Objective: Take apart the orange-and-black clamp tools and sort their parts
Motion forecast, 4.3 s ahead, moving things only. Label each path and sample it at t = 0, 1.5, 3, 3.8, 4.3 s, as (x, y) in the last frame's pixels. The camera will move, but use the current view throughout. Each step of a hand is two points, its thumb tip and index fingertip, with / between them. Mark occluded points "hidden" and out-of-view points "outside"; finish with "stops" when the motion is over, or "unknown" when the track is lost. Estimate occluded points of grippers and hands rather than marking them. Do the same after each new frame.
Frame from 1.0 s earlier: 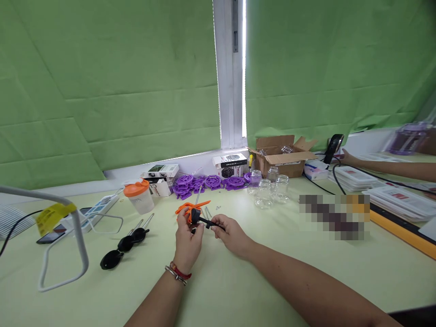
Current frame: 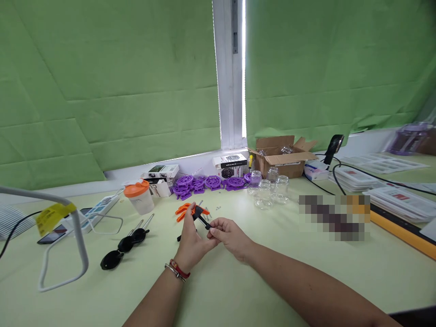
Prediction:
black clamp assembly with orange lever and metal rod: (199, 213) (204, 222) (204, 221) (190, 218) (185, 217)
left hand: (217, 235)/(197, 204) (218, 240)/(202, 204) (218, 238)/(205, 210) (207, 232)/(191, 208) (204, 230)/(186, 209)
right hand: (209, 229)/(211, 229) (210, 229)/(209, 236) (210, 229)/(209, 236) (225, 215)/(224, 214) (222, 206)/(219, 207)

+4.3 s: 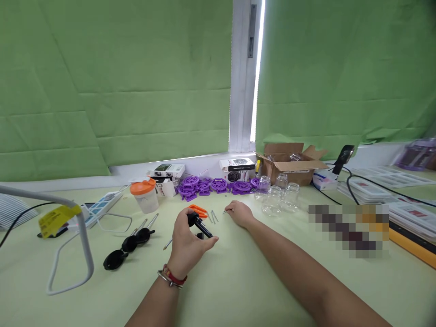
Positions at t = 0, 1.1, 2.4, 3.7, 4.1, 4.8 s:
black clamp assembly with orange lever and metal rod: (196, 220) (202, 227) (205, 229) (205, 234) stops
left hand: (214, 234)/(196, 211) (221, 250)/(206, 220) (224, 251)/(207, 223) (222, 260)/(209, 229) stops
right hand: (229, 210)/(225, 211) (218, 236)/(211, 236) (218, 235)/(212, 238) (217, 242)/(211, 244) (216, 241)/(214, 247) (214, 244)/(214, 245)

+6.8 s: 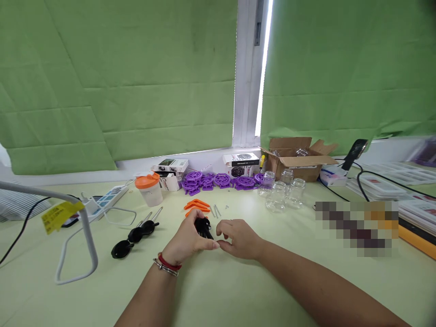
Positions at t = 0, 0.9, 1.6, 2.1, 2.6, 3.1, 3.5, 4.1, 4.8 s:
black clamp assembly with orange lever and metal rod: (202, 226) (203, 227) (206, 228) (207, 229) (206, 229) (206, 226) (207, 226) (207, 216) (202, 218)
left hand: (218, 245)/(205, 220) (219, 247)/(206, 222) (223, 252)/(210, 224) (222, 252)/(210, 224) (223, 252)/(210, 224) (223, 247)/(208, 222) (223, 244)/(208, 220) (223, 239)/(207, 206) (208, 213)/(207, 213)
right hand: (220, 242)/(216, 235) (220, 245)/(214, 233) (219, 235)/(216, 236) (217, 237)/(214, 235) (218, 237)/(214, 236) (218, 231)/(216, 235) (217, 229)/(218, 234) (216, 230)/(215, 238) (223, 223)/(217, 220)

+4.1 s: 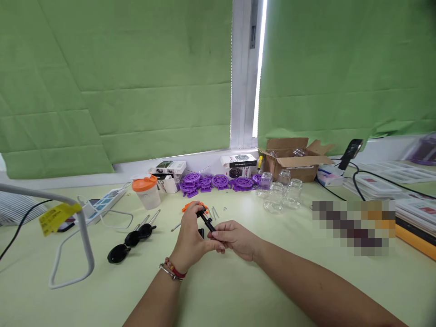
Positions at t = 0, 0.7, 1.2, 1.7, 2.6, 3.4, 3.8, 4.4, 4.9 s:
black clamp assembly with orange lever and metal rod: (204, 218) (200, 221) (199, 221) (202, 220) (182, 217) (170, 218) (172, 217) (167, 216) (167, 216)
black clamp body with metal rod: (145, 231) (145, 231) (145, 231) (145, 231) (145, 231) (145, 231) (145, 231) (149, 223) (153, 217)
left hand: (221, 242)/(204, 208) (205, 215)/(204, 215) (206, 215)/(204, 218) (208, 218)/(205, 215) (183, 209)/(179, 210) (169, 215)/(166, 210) (169, 215)/(166, 208) (148, 230)/(149, 224) (156, 216)/(150, 212)
right hand: (213, 233)/(213, 240) (221, 225)/(214, 222) (220, 226)/(214, 222) (223, 221)/(218, 218) (222, 223)/(215, 219) (222, 224)/(215, 222) (223, 224)/(216, 222) (222, 226)/(215, 224) (219, 228)/(216, 231)

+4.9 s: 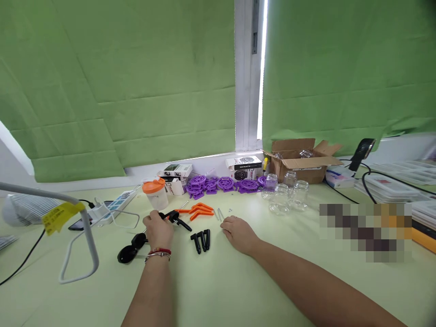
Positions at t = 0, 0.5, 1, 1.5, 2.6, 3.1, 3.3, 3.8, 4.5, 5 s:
black clamp body with metal rod: (162, 217) (175, 212) (176, 213) (181, 213) hidden (213, 222) (215, 223) (216, 225) (225, 228) (229, 226)
bent orange lever: (200, 213) (200, 213) (198, 214) (206, 208) (234, 209) (229, 213) (227, 215) (225, 220) (230, 222) (234, 219)
left hand: (165, 217)/(159, 212) (182, 209)/(177, 208) (182, 212)/(176, 208) (187, 214)/(179, 205) unknown
right hand: (225, 228)/(221, 231) (209, 215)/(210, 215) (212, 214)/(211, 217) (219, 210)/(217, 212) (247, 220)/(244, 221) (242, 223)/(240, 225) (240, 225)/(237, 226) (237, 232)/(234, 232) (227, 233)/(226, 221) (232, 227)/(230, 220)

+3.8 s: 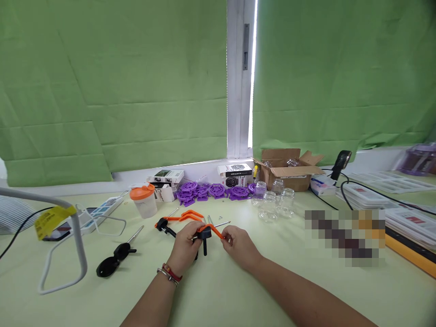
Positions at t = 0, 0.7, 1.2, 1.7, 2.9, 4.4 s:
black clamp body with metal rod: (205, 233) (213, 237) (218, 235) (218, 238) (212, 235) (192, 224)
bent orange lever: (213, 228) (218, 230) (222, 227) (223, 231) (216, 226) (199, 217)
left hand: (200, 237)/(208, 228) (208, 240)/(215, 230) (213, 232)/(218, 225) (218, 234)/(224, 229) (217, 234)/(210, 231) (196, 220)/(191, 221)
right hand: (226, 240)/(223, 240) (216, 242)/(215, 229) (221, 235)/(219, 228) (223, 238)/(220, 232) (219, 238)/(220, 226) (220, 225)/(219, 227)

